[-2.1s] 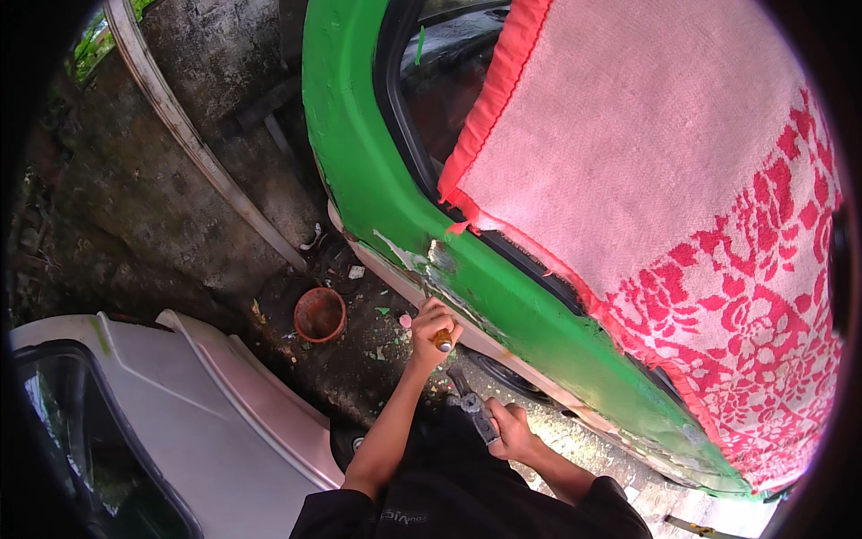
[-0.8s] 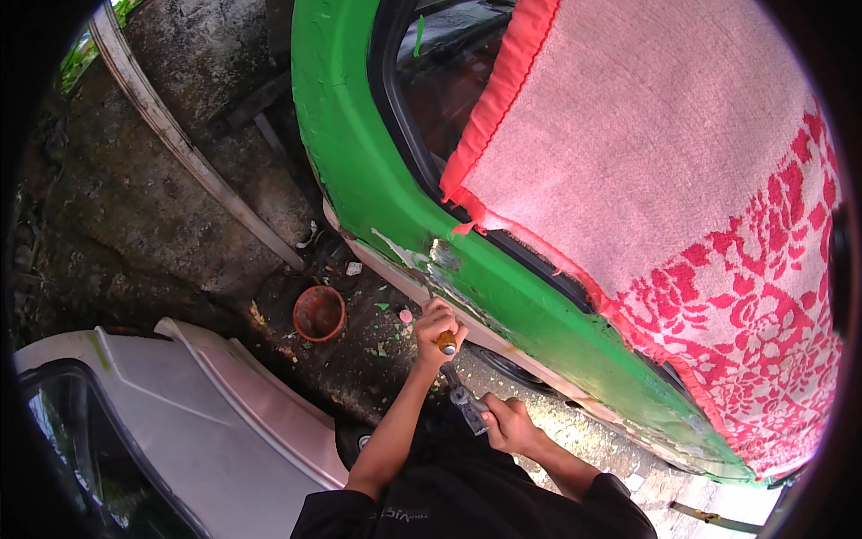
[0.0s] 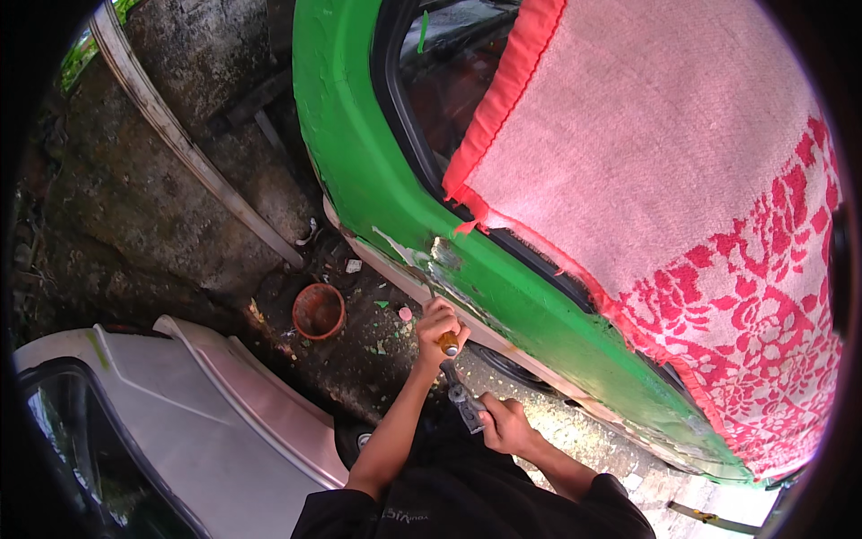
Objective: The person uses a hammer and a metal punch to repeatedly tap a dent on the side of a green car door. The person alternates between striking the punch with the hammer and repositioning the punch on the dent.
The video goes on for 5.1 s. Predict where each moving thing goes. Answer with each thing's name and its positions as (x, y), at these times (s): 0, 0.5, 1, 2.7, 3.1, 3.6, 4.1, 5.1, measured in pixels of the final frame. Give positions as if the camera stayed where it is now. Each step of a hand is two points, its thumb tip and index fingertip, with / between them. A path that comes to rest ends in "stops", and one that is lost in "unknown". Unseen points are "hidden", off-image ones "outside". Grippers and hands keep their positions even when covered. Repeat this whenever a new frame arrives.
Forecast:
metal hammer: (463, 402) (470, 393) (411, 335) (401, 439) (430, 411) (426, 407) (423, 408) (416, 410)
yellow-handled screwdriver (punch): (446, 341) (435, 329) (435, 337) (461, 352) (464, 335) (463, 335) (447, 324) (463, 333)
left hand: (462, 325)/(451, 333) (453, 318)/(440, 324) (429, 342)/(431, 338) (386, 415)/(398, 417) (415, 388)/(427, 390) (412, 382)/(422, 386) unknown
right hand: (474, 414)/(480, 411) (479, 405)/(483, 398) (440, 353)/(444, 350) (460, 359)/(450, 342) (472, 337)/(455, 335) (466, 334)/(455, 321) (456, 329)/(447, 315) (465, 340)/(460, 322)

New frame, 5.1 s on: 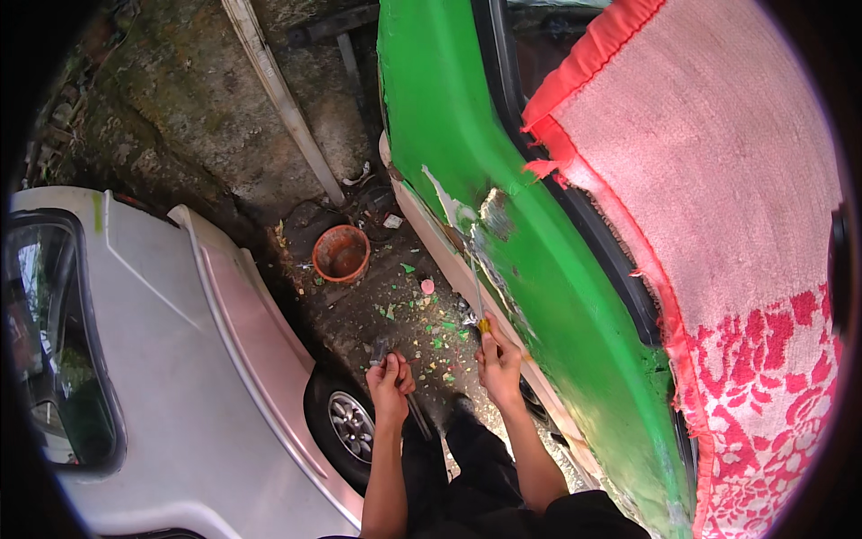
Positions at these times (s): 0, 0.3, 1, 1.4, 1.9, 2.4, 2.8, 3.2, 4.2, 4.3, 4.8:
metal hammer: (399, 385) (388, 388) (384, 390) (384, 391) (373, 386) (380, 395) (378, 398) (381, 396) (398, 406) (397, 407) (383, 391)
yellow-handled screwdriver (punch): (482, 321) (479, 322) (459, 294) (471, 317) (474, 318) (463, 294) (471, 312) (480, 328) (482, 322) (481, 320) (471, 298)
left hand: (390, 352)/(402, 361) (383, 355)/(393, 363) (378, 355)/(389, 364) (379, 360)/(390, 369) (370, 357)/(381, 366) (374, 364)/(384, 373) (372, 367)/(382, 376) (376, 365)/(387, 375) (389, 372)/(402, 382) (386, 373)/(399, 382) (379, 357)/(390, 368)
right hand: (482, 328)/(483, 307) (479, 328)/(481, 308) (467, 320)/(471, 299) (467, 329)/(471, 310) (474, 335)/(477, 316) (472, 319)/(473, 302) (473, 327)/(476, 308) (479, 338)/(481, 320) (490, 338)/(479, 326) (491, 335)/(481, 320) (476, 313)/(478, 295)

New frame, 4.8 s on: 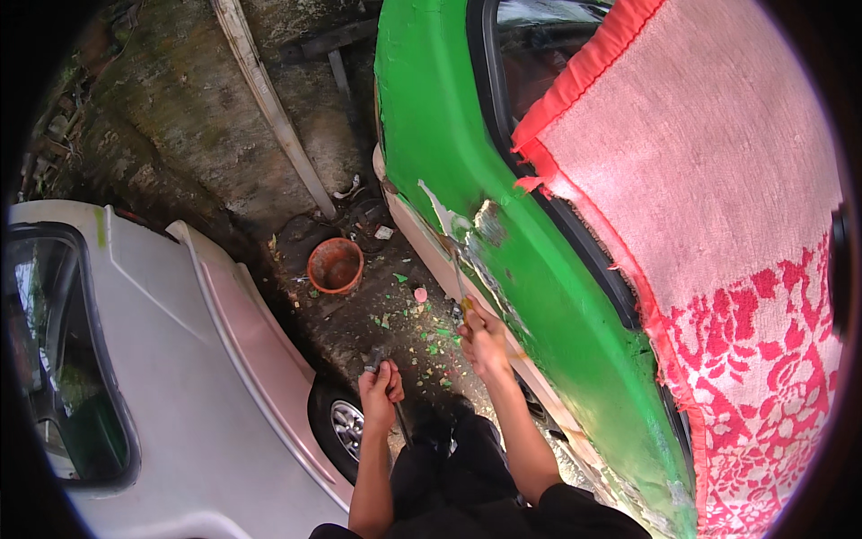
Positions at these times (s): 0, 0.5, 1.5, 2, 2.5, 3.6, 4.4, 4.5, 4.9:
metal hammer: (388, 393) (375, 393) (376, 395) (375, 400) (392, 387) (358, 397) (388, 392) (387, 393) (376, 401)
yellow-handled screwdriver (punch): (465, 302) (470, 318) (463, 318) (468, 320) (469, 328) (438, 294) (471, 320) stops
left hand: (383, 362)/(393, 372) (368, 359)/(380, 369) (371, 358)/(382, 369) (371, 372)/(381, 382) (388, 355)/(397, 365) (359, 369)/(367, 378) (388, 365)/(395, 375) (386, 367)/(394, 376) (373, 370)/(382, 380)
right hand: (471, 316)/(471, 299) (470, 328)/(468, 311) (468, 333)/(468, 317) (468, 332)/(470, 316) (462, 345)/(464, 335) (450, 309)/(447, 294) (480, 332)/(469, 337) (476, 331)/(464, 334) (475, 335)/(471, 318)

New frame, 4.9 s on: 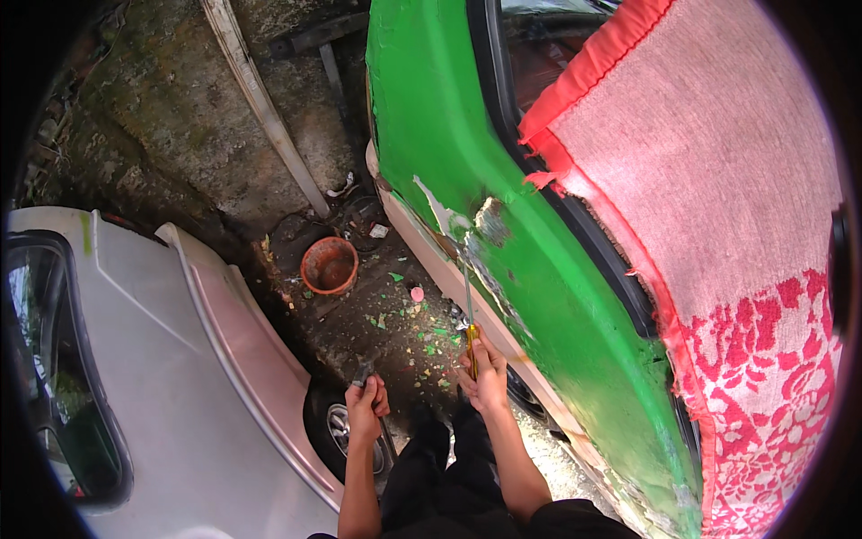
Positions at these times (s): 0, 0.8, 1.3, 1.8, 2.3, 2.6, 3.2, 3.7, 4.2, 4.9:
metal hammer: (374, 410) (358, 389) (359, 397) (366, 398) (369, 397) (364, 399) (367, 394) (359, 396) (357, 393) (347, 396)
yellow-handled screwdriver (punch): (471, 325) (457, 314) (474, 338) (457, 303) (469, 328) (466, 325) (463, 308) (466, 317) stops
left hand: (371, 377)/(380, 387) (357, 363)/(367, 373) (357, 369)/(366, 379) (364, 373)/(373, 383) (367, 371)/(377, 381) (362, 373)/(371, 382) (364, 366)/(374, 376) (354, 365)/(364, 374) (352, 367)/(362, 377) (352, 366)/(347, 362)
right hand: (478, 340)/(474, 321) (460, 330)/(461, 313) (473, 348)/(475, 329) (463, 331)/(468, 312) (467, 341)/(469, 321) (465, 340)/(469, 321) (470, 330)/(472, 313) (472, 338)/(475, 319) stops

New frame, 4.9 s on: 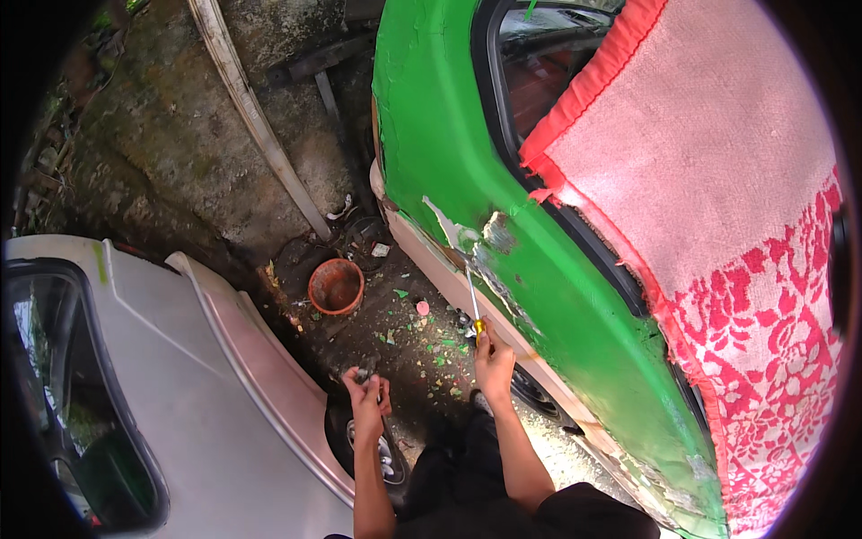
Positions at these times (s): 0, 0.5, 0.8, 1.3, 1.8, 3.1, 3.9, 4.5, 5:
metal hammer: (373, 402) (402, 414) (386, 427) (391, 402) (387, 394) (382, 382) (386, 385) (393, 394) (378, 392)
yellow-handled screwdriver (punch): (478, 321) (477, 303) (486, 313) (484, 312) (489, 305) (485, 297) (485, 308) (478, 317) (473, 312)
left hand: (376, 372)/(370, 369) (407, 374)/(406, 373) (388, 386)/(388, 385) (392, 358)/(392, 356) (392, 344)/(393, 340) (386, 332)/(388, 328) (392, 337)/(393, 331) (402, 350)/(402, 344) (386, 352)/(386, 344)
right hand: (486, 335)/(486, 320) (482, 320)/(482, 305) (493, 325)/(492, 309) (490, 321)/(481, 322) (504, 305)/(485, 298) (494, 298)/(484, 293) (496, 317)/(484, 310) (485, 330)/(483, 311) (476, 325)/(476, 309)

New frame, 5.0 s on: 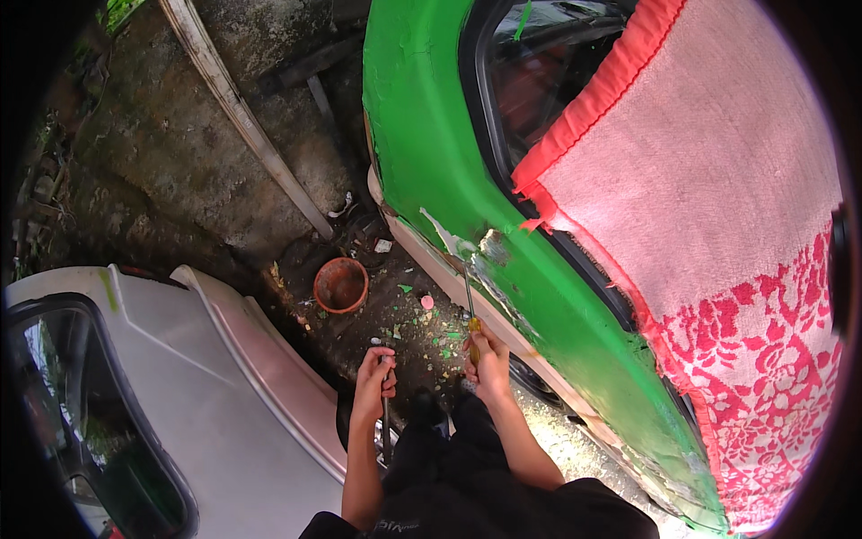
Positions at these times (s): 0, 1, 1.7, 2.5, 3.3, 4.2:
metal hammer: (385, 400) (404, 411) (408, 406) (408, 410) (430, 426) (434, 438)
yellow-handled screwdriver (punch): (473, 321) (479, 307) (488, 311) (494, 318) (518, 343) (499, 315)
left hand: (390, 362)/(390, 355) (410, 368)/(410, 363) (409, 362)/(410, 359) (408, 370)/(409, 367) (434, 384)/(434, 382) (441, 400)/(440, 396)
right hand: (476, 334)/(475, 317) (482, 320)/(487, 298) (493, 321)/(491, 306) (499, 329)/(497, 314) (523, 355)/(523, 337) (503, 324)/(504, 311)

